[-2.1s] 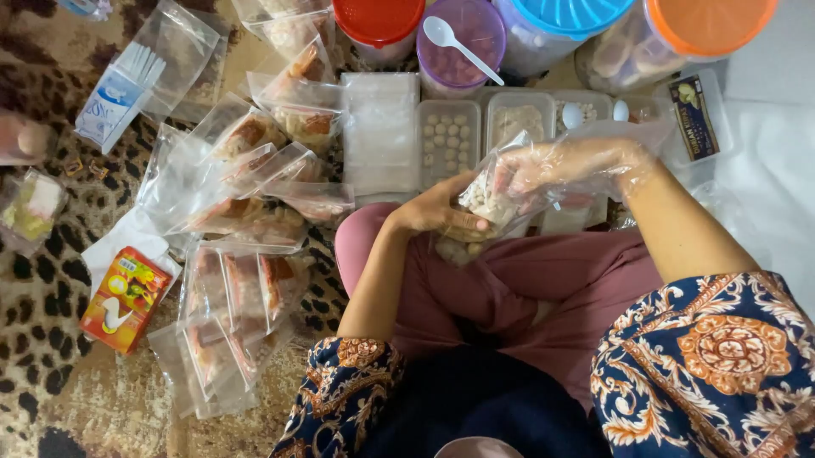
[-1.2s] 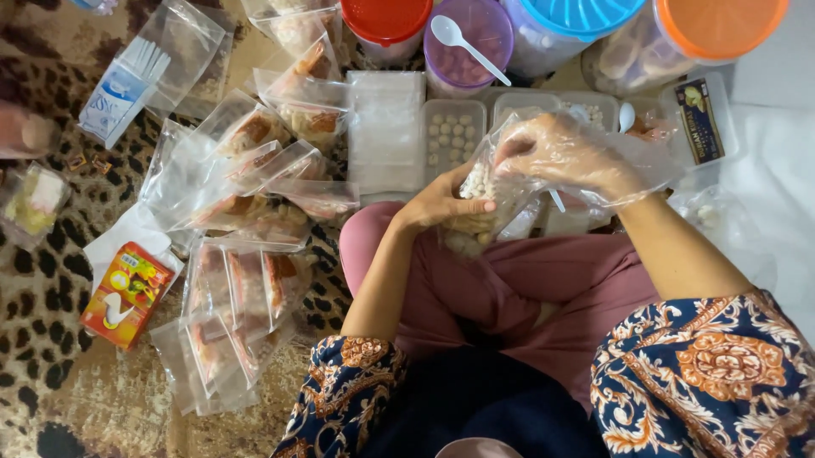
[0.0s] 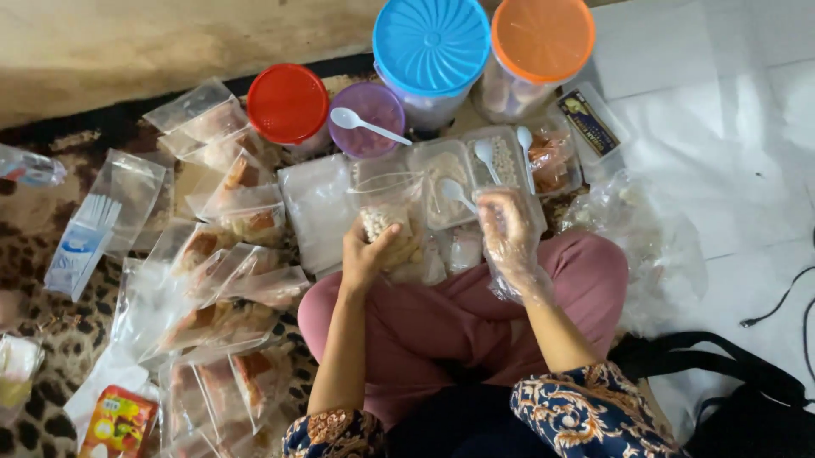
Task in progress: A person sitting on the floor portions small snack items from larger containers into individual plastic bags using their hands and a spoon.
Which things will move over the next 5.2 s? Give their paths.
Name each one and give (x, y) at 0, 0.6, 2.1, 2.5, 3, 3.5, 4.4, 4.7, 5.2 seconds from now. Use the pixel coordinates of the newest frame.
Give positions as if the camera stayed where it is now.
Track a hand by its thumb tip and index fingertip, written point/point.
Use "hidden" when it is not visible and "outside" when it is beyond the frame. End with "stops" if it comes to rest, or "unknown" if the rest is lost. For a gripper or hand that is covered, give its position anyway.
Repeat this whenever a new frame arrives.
clear zip pouch of snacks: (392, 229) (354, 223) (366, 216) (397, 225) (412, 236) (415, 244) (418, 252) stops
small sachet of red chili seasoning: hidden (553, 161) (562, 148) (521, 166) (422, 169) (434, 158) (435, 257) (441, 259) (433, 256)
left hand: (406, 224)/(387, 226) (354, 236)/(346, 235) (369, 226)/(360, 224) (411, 226)/(397, 224) (428, 244)/(414, 232) (426, 257)/(417, 232) (436, 267)/(427, 225) (436, 267)/(430, 229) (433, 259)/(428, 226)
right hand: (476, 203)/(475, 199) (566, 162)/(559, 152) (581, 145)/(582, 132) (517, 171)/(521, 153) (427, 164)/(423, 144) (438, 153)/(429, 147) (445, 263)/(437, 261) (445, 249)/(438, 254) (428, 249)/(438, 251)

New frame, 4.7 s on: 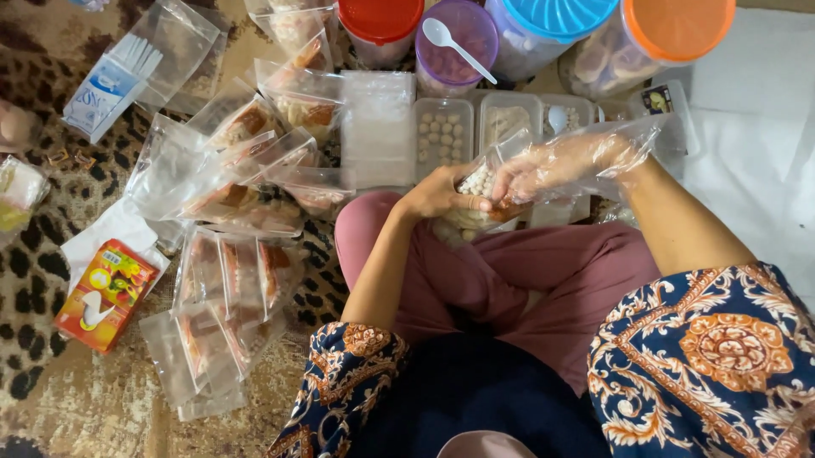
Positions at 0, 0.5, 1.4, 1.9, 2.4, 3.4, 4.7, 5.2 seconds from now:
clear zip pouch of snacks: (481, 193) (480, 192) (485, 184) (503, 214) (516, 245) (524, 258) stops
small sachet of red chili seasoning: (508, 207) (504, 201) (510, 183) (528, 199) (545, 229) (546, 255) (550, 258) (542, 270)
left hand: (496, 214)/(496, 177) (497, 205)/(496, 173) (498, 191)/(492, 171) (510, 212)/(501, 195) (528, 245)/(515, 234) (514, 224)/(519, 217) (493, 218)/(520, 222) (518, 241)/(522, 231)
right hand: (520, 197)/(504, 202) (506, 191)/(508, 198) (499, 150)/(519, 134) (501, 218)/(519, 201) (520, 232)/(538, 221) (534, 220)/(548, 218) (575, 228)/(573, 230) (543, 239)/(553, 241)

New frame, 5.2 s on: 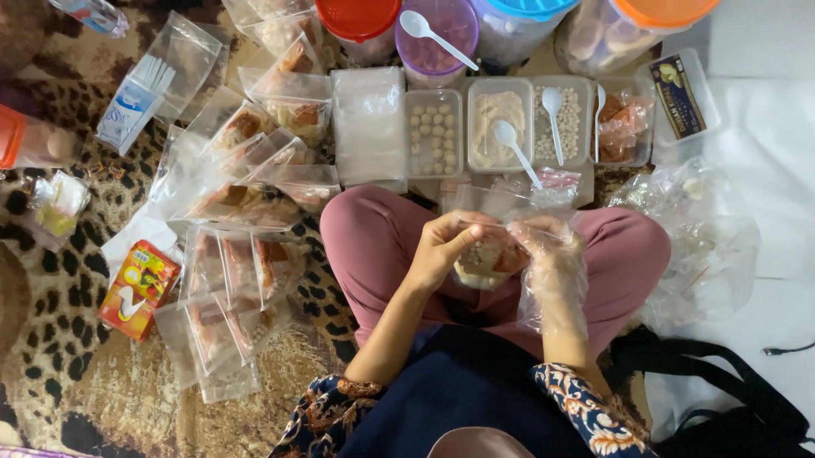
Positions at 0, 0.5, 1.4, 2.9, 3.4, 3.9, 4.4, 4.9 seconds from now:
left hand: (485, 228)/(492, 218) (495, 234)/(490, 227) (469, 226)/(468, 224) (498, 256)/(494, 249) (498, 258)/(492, 252) (493, 252)/(484, 249) (492, 245)/(487, 242) (474, 225)/(473, 226)
right hand: (507, 225)/(521, 227) (499, 233)/(507, 232) (510, 236)/(517, 235) (504, 255)/(515, 259) (491, 253)/(502, 259) (501, 254)/(507, 256) (506, 242)/(524, 248) (554, 226)/(558, 226)

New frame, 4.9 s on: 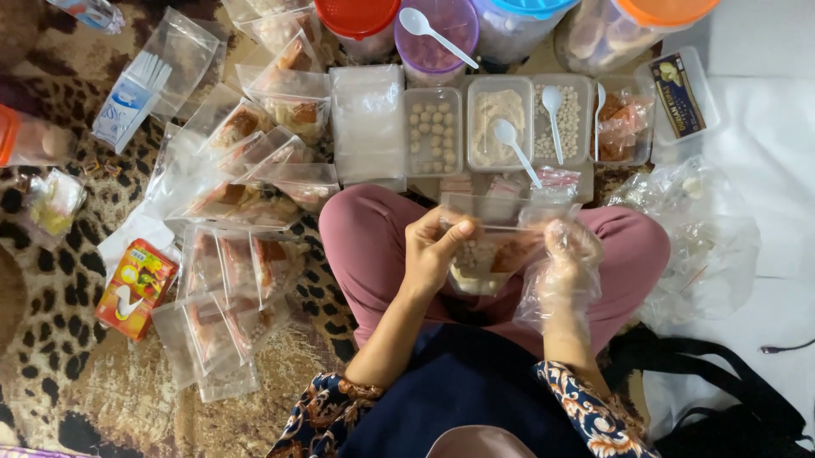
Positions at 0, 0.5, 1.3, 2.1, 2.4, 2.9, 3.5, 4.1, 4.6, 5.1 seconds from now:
clear zip pouch of snacks: (499, 244) (524, 232) (512, 208) (526, 205) (529, 198) (540, 193) (546, 206) (536, 205) (514, 211) (498, 217)
small sachet of red chili seasoning: (516, 253) (555, 230) (540, 179) (554, 218) (555, 201) (552, 214) (566, 224) (555, 224) (525, 234) (505, 238)
left hand: (472, 223)/(472, 225) (499, 287)/(504, 225) (499, 277)/(484, 204) (437, 223)/(456, 228) (452, 219)/(453, 232) (440, 222)/(448, 207) (458, 231)/(459, 187) (465, 263)/(448, 189) (416, 203)/(432, 209) (411, 197)/(421, 211)
right hand: (553, 224)/(557, 225) (619, 190)/(590, 195) (516, 190)/(513, 206) (500, 269)/(550, 221) (540, 226)/(574, 199) (607, 204)/(604, 186) (617, 211)/(621, 193) (613, 204)/(597, 189) (588, 217)/(600, 203) (539, 249)/(552, 236)

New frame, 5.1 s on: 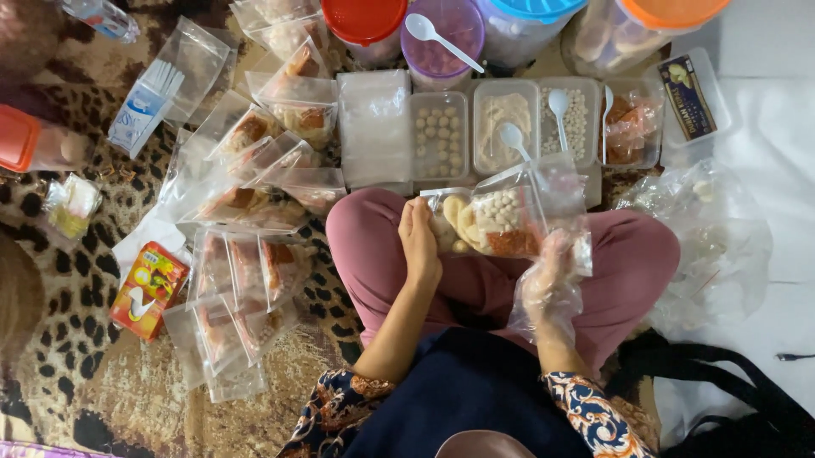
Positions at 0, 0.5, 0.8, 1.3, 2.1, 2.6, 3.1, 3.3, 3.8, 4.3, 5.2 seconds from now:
clear zip pouch of snacks: (504, 221) (510, 214) (539, 229) (511, 226) (510, 204) (499, 212) (501, 220) (498, 227) (487, 231) (402, 256) (311, 405)
small sachet of red chili seasoning: (512, 242) (520, 239) (567, 239) (530, 208) (532, 196) (519, 198) (523, 205) (516, 203) (502, 207) (421, 239) (318, 388)
left hand: (418, 201)/(427, 215) (418, 201)/(431, 217) (458, 214)/(444, 194) (503, 247)/(498, 217) (472, 212)/(469, 212) (449, 204)/(456, 213) (452, 207)/(459, 217) (470, 224)/(474, 209) (476, 235)/(482, 224) (405, 275)/(393, 238) (324, 410)/(306, 404)
right hand: (546, 253)/(559, 240) (553, 247)/(564, 237) (612, 199)/(603, 208) (560, 217)/(576, 214) (503, 254)/(541, 213) (521, 228)/(532, 218) (528, 230)/(538, 237) (531, 230)/(536, 242) (519, 232)/(524, 240) (524, 188)/(522, 185) (572, 172)/(558, 175)

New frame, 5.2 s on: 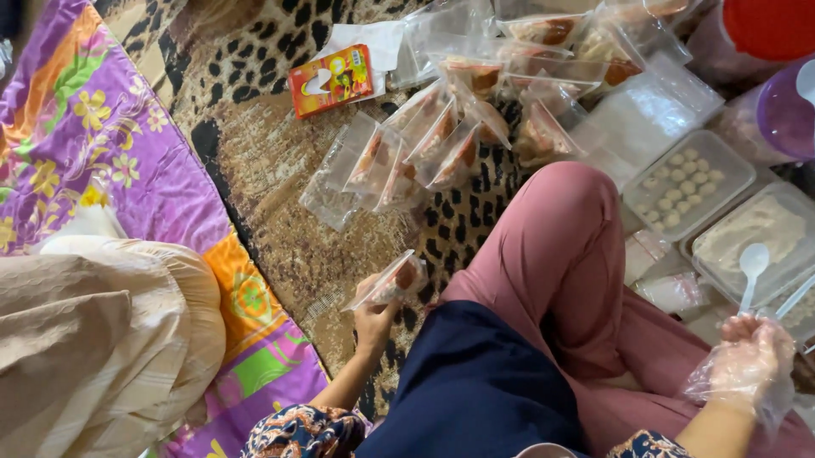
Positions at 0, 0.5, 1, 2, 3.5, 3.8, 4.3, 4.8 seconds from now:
clear zip pouch of snacks: (390, 281) (389, 253) (399, 228) (413, 208) (410, 210) (412, 207) stops
small sachet of red chili seasoning: (405, 275) (405, 243) (413, 219) (427, 200) (424, 204) (425, 201) stops
left hand: (400, 295)/(383, 276) (403, 261)/(386, 246) (415, 240)/(394, 224) (431, 227)/(394, 200) (428, 230)/(412, 233) (430, 226)/(416, 243) (433, 229)/(409, 219) (429, 266)/(421, 286)

